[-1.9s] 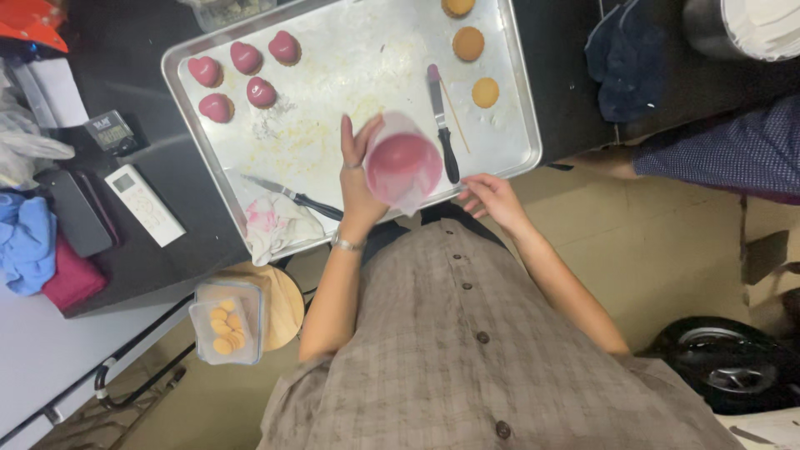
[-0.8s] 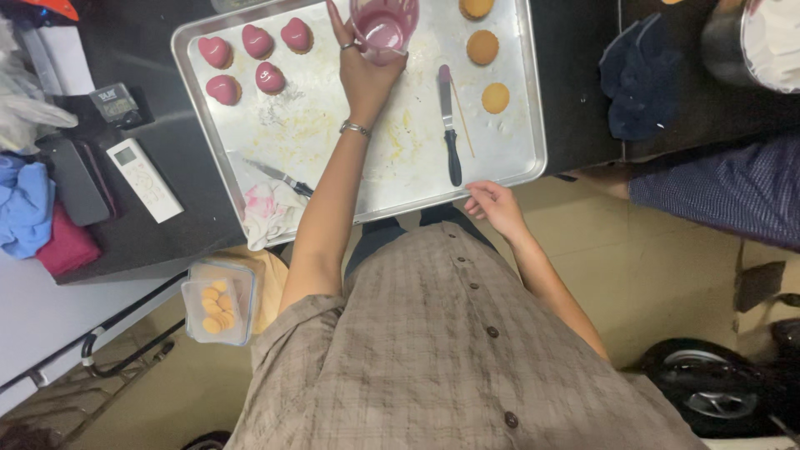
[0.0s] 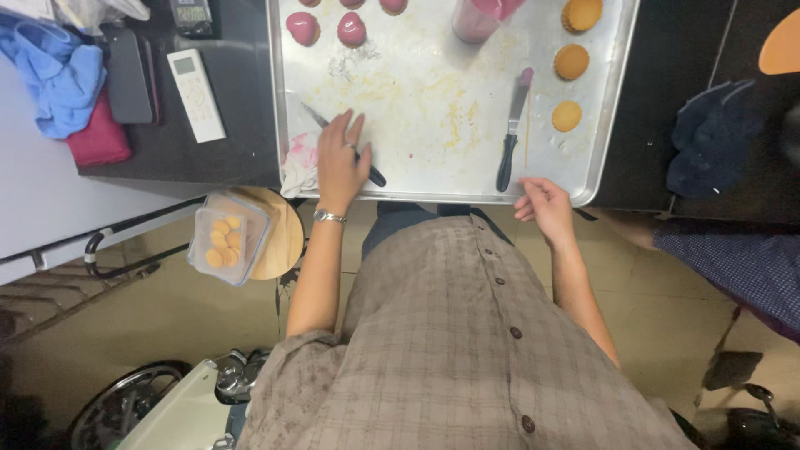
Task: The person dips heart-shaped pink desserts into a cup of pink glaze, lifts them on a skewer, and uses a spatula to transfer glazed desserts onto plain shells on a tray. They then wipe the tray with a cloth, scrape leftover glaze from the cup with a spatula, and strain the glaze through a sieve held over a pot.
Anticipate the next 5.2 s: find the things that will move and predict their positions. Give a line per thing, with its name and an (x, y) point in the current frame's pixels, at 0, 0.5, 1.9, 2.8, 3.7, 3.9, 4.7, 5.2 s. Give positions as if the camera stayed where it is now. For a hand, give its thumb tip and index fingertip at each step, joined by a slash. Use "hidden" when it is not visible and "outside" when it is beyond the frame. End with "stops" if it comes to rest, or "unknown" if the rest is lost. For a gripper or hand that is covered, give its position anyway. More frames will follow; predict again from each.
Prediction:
white cloth with pink stains: (300, 164) (328, 159) (430, 163) (430, 77) (356, 129) (396, 146) (432, 141) (463, 130)
left hand: (367, 147)/(358, 115) (324, 172)/(319, 148) (421, 164)/(412, 132) (276, 17)/(332, 12) (328, 153)/(348, 119) (354, 152)/(361, 142) (347, 139)/(343, 129) (446, 152)/(430, 119)
right hand: (527, 186)/(518, 184) (507, 172)/(500, 170) (440, 135)/(447, 136) (636, 1)/(554, 36) (430, 150)/(417, 151) (463, 136)/(463, 140) (540, 131)/(543, 121) (490, 115)/(484, 117)

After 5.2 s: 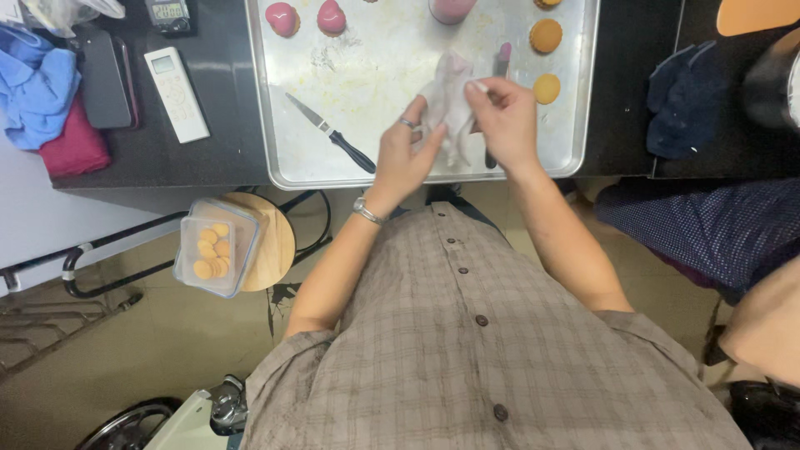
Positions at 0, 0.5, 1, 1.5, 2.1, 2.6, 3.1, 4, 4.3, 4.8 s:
white cloth with pink stains: (450, 106) (416, 156) (314, 169) (301, 160) (329, 117) (264, 134) (336, 138) (355, 117) (341, 117) (306, 138)
pointed offset spatula with black handle: (330, 132) (330, 132) (330, 132) (329, 146) (356, 151) (410, 135) stops
round-tipped offset spatula with black handle: (501, 65) (501, 65) (501, 65) (501, 65) (501, 65) (501, 65) (494, 95) (397, 133) (395, 141) (472, 122)
left hand: (435, 128)/(416, 97) (401, 141)/(404, 128) (291, 156)/(267, 150) (273, 163)/(280, 144) (322, 122)/(297, 123) (234, 144)/(250, 116) (297, 146)/(318, 121) (354, 121)/(347, 108) (328, 119)/(315, 106) (272, 136)/(280, 120)
right hand: (475, 86)/(469, 90) (442, 155)/(435, 137) (347, 168)/(350, 165) (356, 167)/(364, 164) (382, 176)/(392, 192) (422, 159)/(428, 157) (486, 142)/(508, 118) (425, 179)/(425, 160) (428, 183)/(427, 165) (481, 156)/(490, 143)

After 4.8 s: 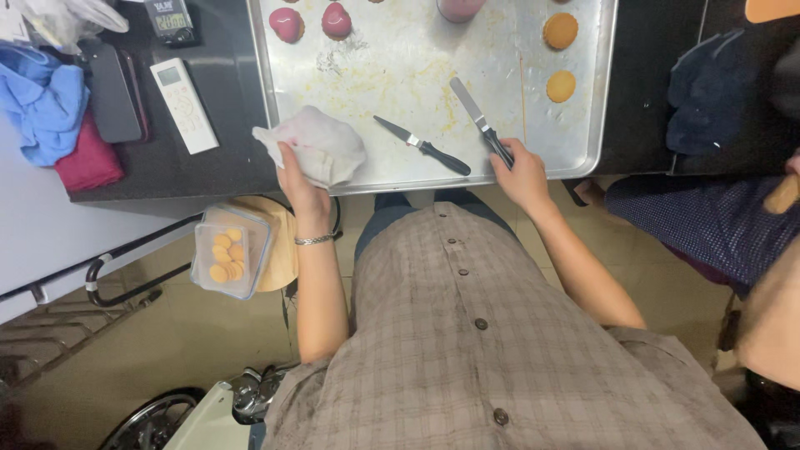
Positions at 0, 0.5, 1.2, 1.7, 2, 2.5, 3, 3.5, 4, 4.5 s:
white cloth with pink stains: (315, 144) (384, 138) (395, 161) (368, 150) (391, 144) (377, 122) (311, 155) (329, 164) (320, 152) (312, 160)
thin wooden skewer: (522, 99) (522, 99) (522, 99) (523, 97) (465, 128) (421, 167) (468, 132) (500, 131) (501, 131) (505, 120)
left hand: (281, 145)/(288, 126) (372, 145)/(351, 109) (371, 164)/(369, 141) (332, 159)/(352, 133) (355, 144)/(375, 113) (371, 122)/(348, 85) (284, 144)/(289, 117) (307, 154)/(307, 106) (314, 141)/(307, 115) (300, 130)/(285, 110)
right hand: (493, 155)/(502, 141) (477, 160)/(489, 139) (445, 135)/(440, 144) (520, 120)/(527, 122) (477, 147)/(479, 139) (444, 190)/(440, 190) (486, 165)/(482, 164) (519, 149)/(523, 149) (522, 156)/(525, 152) (523, 143)/(530, 143)

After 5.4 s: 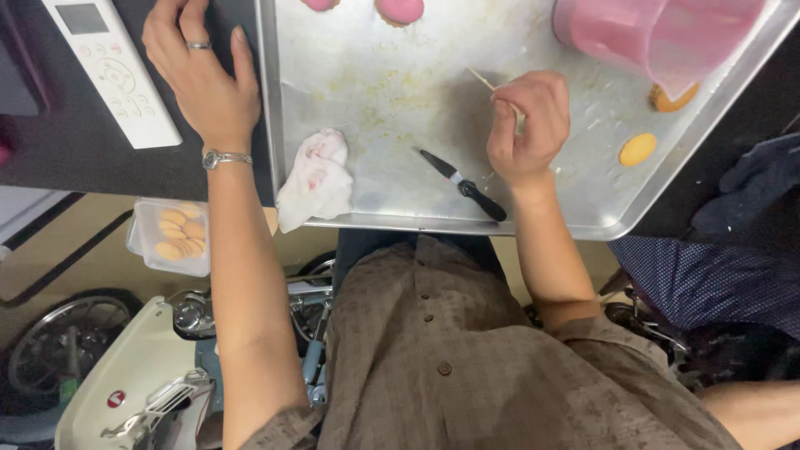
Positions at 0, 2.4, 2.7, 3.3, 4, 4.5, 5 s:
plastic measuring cup of pink glaze: (656, 35) (656, 35) (656, 35) (641, 17) (603, 198) (752, 423) outside
thin wooden skewer: (492, 89) (526, 44) (483, 86) (484, 121) stops
right hand: (502, 93)/(503, 96) (563, 54)/(557, 46) (496, 108)/(496, 96) (565, 16)/outside (529, 153)/(623, 108) (644, 256)/(774, 255) outside

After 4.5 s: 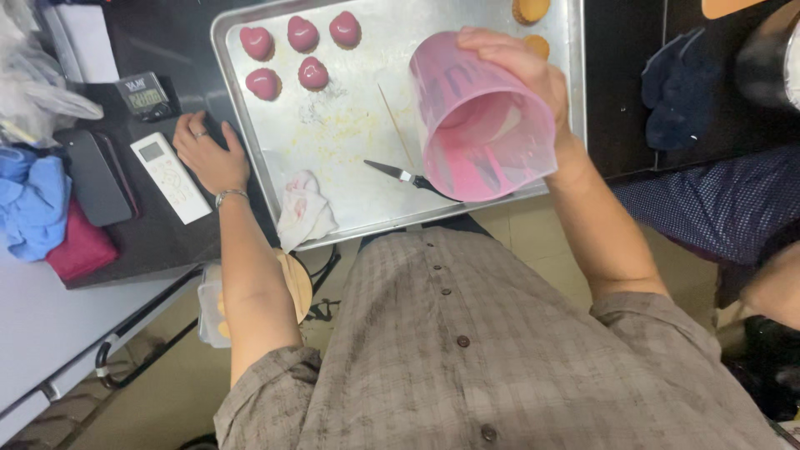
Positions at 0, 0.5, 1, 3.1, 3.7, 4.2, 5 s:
plastic measuring cup of pink glaze: (479, 116) (660, 136) (715, 109) (438, 174) (518, 202) (511, 223) (510, 236)
long black-handled spatula: hidden hidden hidden hidden (599, 229) (543, 254) (547, 263)
left hand: (226, 124)/(203, 113) (225, 117)/(200, 105) (222, 115)/(199, 103) (456, 196)/(412, 154) (496, 189)/(460, 143) (492, 200)/(457, 165) (489, 208)/(455, 174)
right hand: (464, 110)/(491, 49) (683, 14)/outside (650, 32)/outside outside (606, 241)/(633, 241) (556, 269)/(575, 272) (565, 279)/(573, 285)

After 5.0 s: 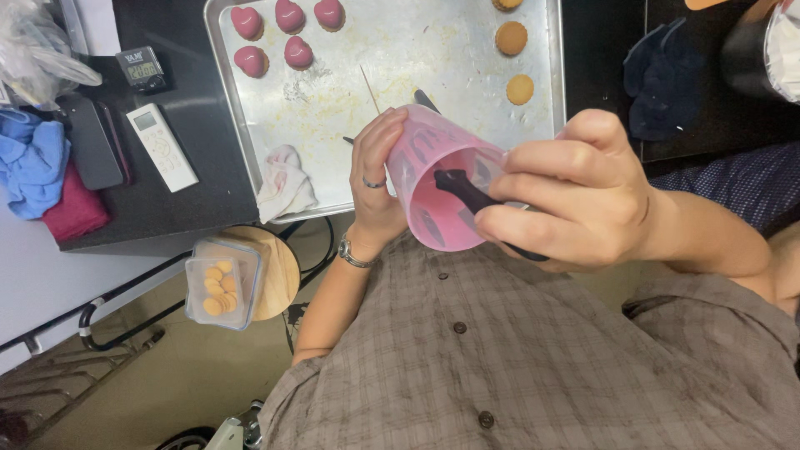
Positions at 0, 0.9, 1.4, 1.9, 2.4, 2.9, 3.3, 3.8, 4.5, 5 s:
plastic measuring cup of pink glaze: (445, 177) (443, 185) (447, 187) (441, 191) (441, 202) (445, 199) (445, 200) (441, 197) (445, 202) (446, 203)
long black-handled spatula: (465, 190) (488, 188) (493, 190) (495, 223) (481, 229) (487, 207) (485, 210) (468, 225) (468, 214) (474, 208)
left hand: (445, 170)/(401, 124) (445, 182)/(401, 133) (444, 183)/(402, 136) (438, 187)/(393, 142) (439, 193)/(400, 151) (443, 194)/(402, 150) (441, 196)/(402, 152) (445, 200)/(403, 151) stops
right hand: (486, 210)/(485, 208) (501, 204)/(499, 198) (510, 204)/(503, 202) (522, 240)/(514, 233) (504, 248)/(499, 238) (504, 224)/(502, 215) (502, 228)/(500, 221) (489, 248)/(483, 239) (505, 233)/(483, 232) (502, 226)/(479, 221)

